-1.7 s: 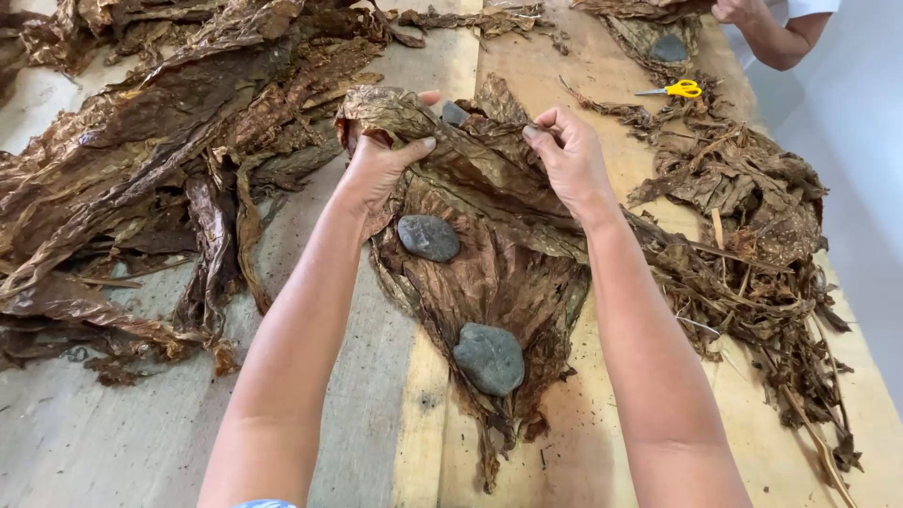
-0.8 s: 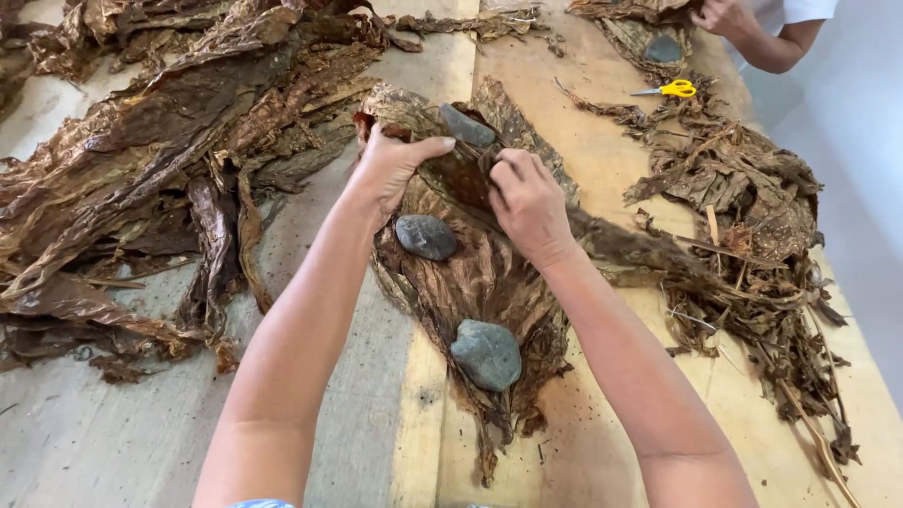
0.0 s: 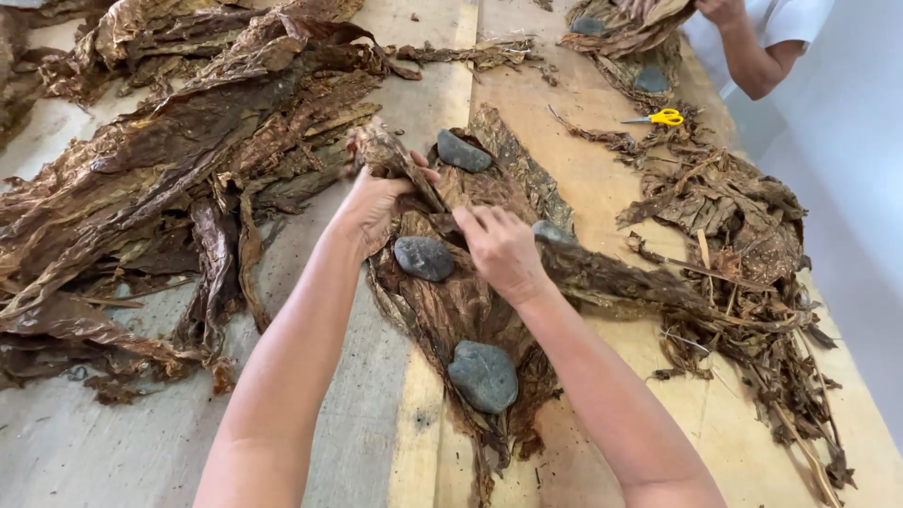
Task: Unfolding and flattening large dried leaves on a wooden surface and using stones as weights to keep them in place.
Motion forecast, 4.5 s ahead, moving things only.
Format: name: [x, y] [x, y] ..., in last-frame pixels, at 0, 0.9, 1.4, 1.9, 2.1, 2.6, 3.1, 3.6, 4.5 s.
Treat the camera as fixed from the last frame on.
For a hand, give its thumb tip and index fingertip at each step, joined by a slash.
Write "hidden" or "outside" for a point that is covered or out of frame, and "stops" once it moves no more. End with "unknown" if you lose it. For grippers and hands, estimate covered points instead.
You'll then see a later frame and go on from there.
large tan dried leaf with holes: [454, 219] [456, 227] [439, 197] [468, 181] [462, 182] [469, 182] [496, 174] [519, 144] [552, 171]
left hand: [429, 191]/[428, 167] [431, 196]/[427, 168] [422, 147]/[407, 156] [415, 172]/[407, 159] [409, 161]/[403, 148] [402, 155]/[396, 148] [392, 156]/[387, 151] [548, 175]/[509, 193] [486, 206]/[487, 183]
right hand: [467, 227]/[457, 215] [440, 196]/[441, 203] [461, 183]/[458, 182] [538, 146]/[533, 149] [502, 136]/[514, 141] [512, 172]/[518, 150] [596, 134]/[596, 121] [575, 96]/[580, 77] [643, 141]/[645, 140]

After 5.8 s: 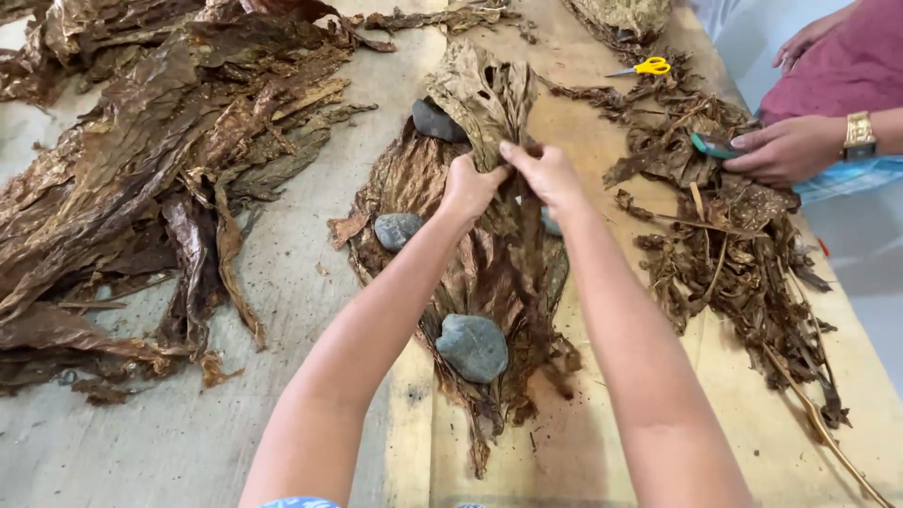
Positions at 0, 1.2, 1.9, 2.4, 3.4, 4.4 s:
large tan dried leaf with holes: [494, 134] [479, 152] [460, 152] [472, 161] [508, 83] [454, 190]
left hand: [514, 175]/[506, 167] [453, 134]/[436, 149] [385, 139]/[392, 155] [390, 157]/[381, 167] [361, 51]/[365, 64] [422, 271]/[472, 268]
right hand: [484, 152]/[501, 165] [637, 292]/[644, 310] [537, 167]/[534, 165] [579, 182]/[580, 179] [681, 9]/outside [524, 222]/[525, 229]

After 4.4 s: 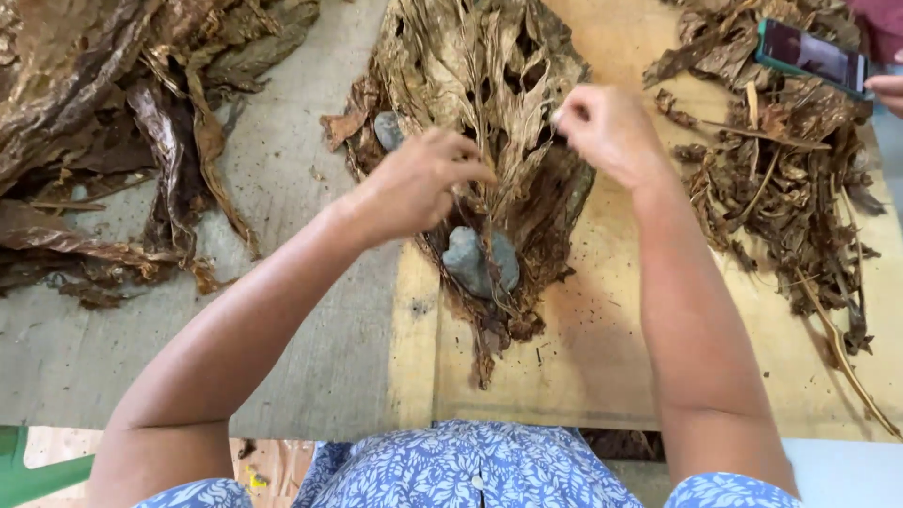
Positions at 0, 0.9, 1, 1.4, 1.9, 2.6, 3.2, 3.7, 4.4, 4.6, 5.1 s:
large tan dried leaf with holes: [477, 85] [475, 100] [475, 100] [479, 143] [478, 126] [470, 96] [465, 51] [463, 48] [445, 84] [433, 84] [437, 92]
broad gray-green stone: [480, 261] [474, 265] [487, 263] [609, 193] [494, 246] [488, 271] stops
oval dark gray stone: [389, 131] [389, 131] [389, 131] [389, 131] [389, 131] [389, 131] [392, 134] [374, 100] [483, 58] stops
left hand: [438, 185]/[495, 182] [474, 189]/[497, 181] [473, 180]/[494, 173] [471, 243]/[495, 239] [433, 284]/[469, 277] [415, 89]/[396, 89] [366, 56]/[375, 83] [358, 47]/[374, 78] [391, 83]/[389, 87] [364, 95]/[350, 97] [358, 110]/[332, 117]
right hand: [558, 128]/[559, 137] [481, 296]/[463, 228] [496, 306]/[479, 230] [628, 226]/[591, 154] [491, 283]/[461, 206] [491, 317]/[464, 250] [398, 160]/[400, 110] [369, 140]/[363, 77] [493, 28]/[479, 49] stops

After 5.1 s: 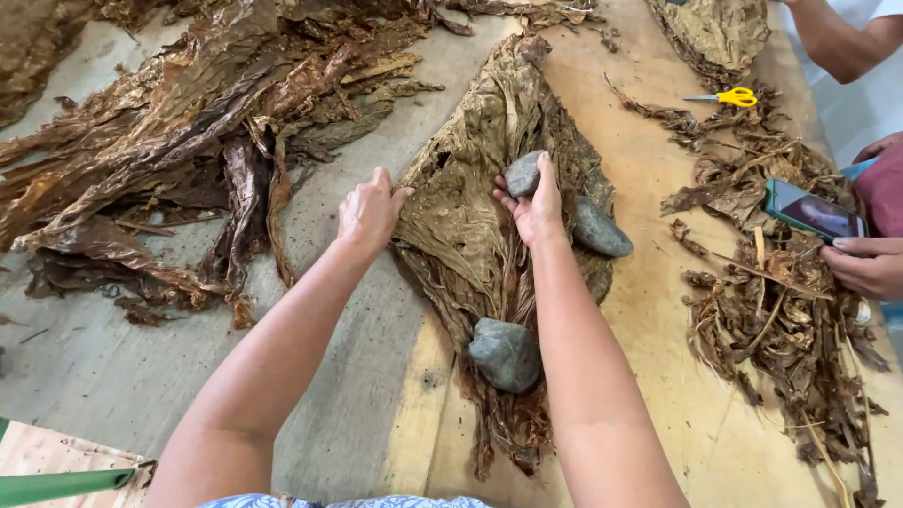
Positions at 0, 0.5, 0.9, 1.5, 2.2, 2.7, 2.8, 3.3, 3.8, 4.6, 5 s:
large tan dried leaf with holes: [483, 190] [476, 190] [499, 177] [514, 199] [514, 199] [514, 199] [514, 199] [514, 201] [520, 202] [515, 194] [523, 196]
broad gray-green stone: [504, 354] [504, 354] [504, 354] [504, 354] [504, 354] [504, 354] [504, 354] [504, 354] [504, 354] [520, 362] [526, 366]
oval dark gray stone: [526, 174] [516, 173] [422, 197] [461, 207] stops
elongated gray stone: [600, 229] [600, 229] [600, 229] [608, 227] [617, 198] [632, 187] [662, 202] stops
left hand: [412, 194]/[389, 196] [398, 192]/[385, 192] [393, 194]/[384, 191] [476, 162]/[465, 139] [475, 171]/[457, 139] [473, 171]/[457, 147] [473, 169]/[458, 146] [475, 172]/[457, 149] [471, 170]/[458, 149] [505, 385]/[526, 328] [509, 398]/[535, 334]
right hand: [542, 152]/[527, 163] [520, 148]/[523, 152] [418, 222]/[422, 174] [594, 220]/[599, 189] [590, 231]/[615, 195] [625, 197]/[627, 197] [597, 193]/[593, 195] [567, 192]/[570, 195] [611, 224]/[617, 224] [545, 256]/[556, 259] [581, 272]/[589, 278]

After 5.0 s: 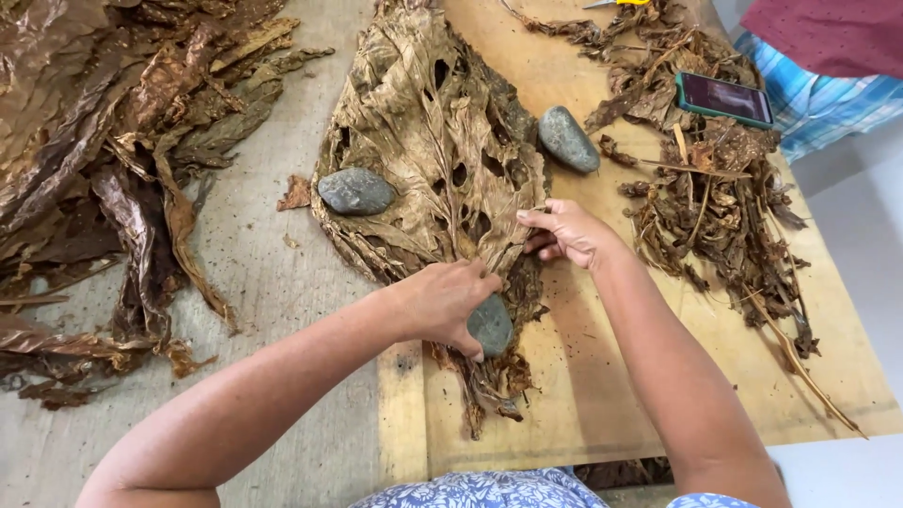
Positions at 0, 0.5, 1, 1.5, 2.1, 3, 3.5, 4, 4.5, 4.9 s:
broad gray-green stone: [487, 323] [493, 315] [490, 317] [488, 324] [467, 329] stops
elongated gray stone: [569, 140] [569, 140] [569, 140] [569, 140] [569, 140] [569, 140] [569, 140] [569, 140] [596, 101] [530, 103]
left hand: [477, 360]/[487, 290] [494, 351]/[493, 287] [489, 349]/[489, 289] [494, 352]/[492, 291] [493, 185]/[462, 139] [490, 186]/[460, 141] [499, 172]/[485, 123] [557, 207]/[550, 162] stops
right hand: [518, 216]/[527, 219] [527, 209]/[530, 201] [533, 219]/[534, 203] [529, 168]/[533, 170] [534, 96]/[515, 128] [547, 136]/[549, 140] [554, 151]/[558, 157] [579, 140]/[584, 146] [582, 144]/[600, 111] [523, 148]/[533, 106]

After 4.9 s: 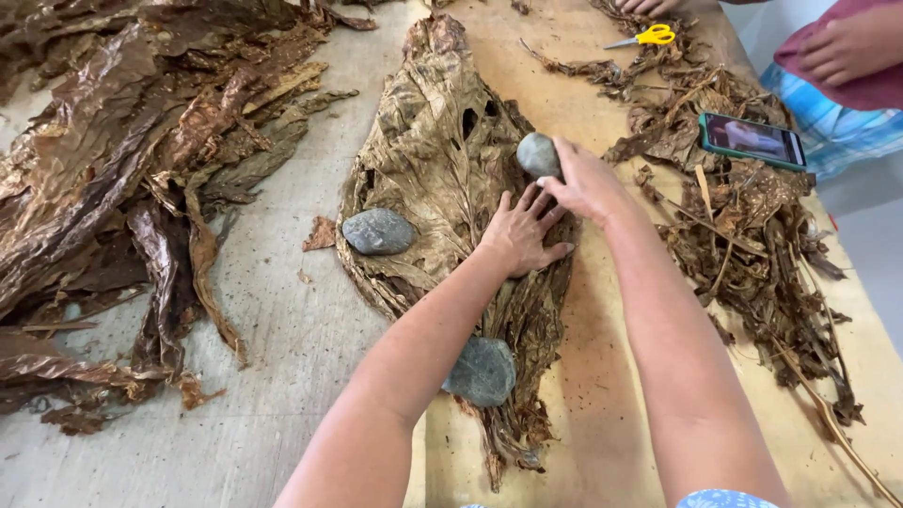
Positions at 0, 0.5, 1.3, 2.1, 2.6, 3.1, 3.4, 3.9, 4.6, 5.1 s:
large tan dried leaf with holes: [451, 195] [451, 195] [456, 200] [442, 185] [439, 191] [435, 195] stops
elongated gray stone: [539, 157] [530, 169] [568, 198] [571, 195] [572, 195] [541, 175] stops
left hand: [570, 252]/[564, 208] [566, 255]/[556, 228] [402, 121]/[394, 119] [331, 64]/[338, 33] [333, 75]/[308, 66] [344, 125]/[335, 137] [321, 143]/[305, 143] [318, 139]/[299, 162] [380, 135]/[374, 108] [416, 149]/[411, 125]
right hand: [539, 190]/[550, 148] [539, 198]/[546, 153] [518, 159]/[535, 159] [521, 154]/[534, 159] [522, 156]/[533, 155] [406, 179]/[411, 140] [404, 189]/[413, 154] [403, 190]/[412, 156] [405, 191]/[413, 157] [424, 159]/[416, 154]

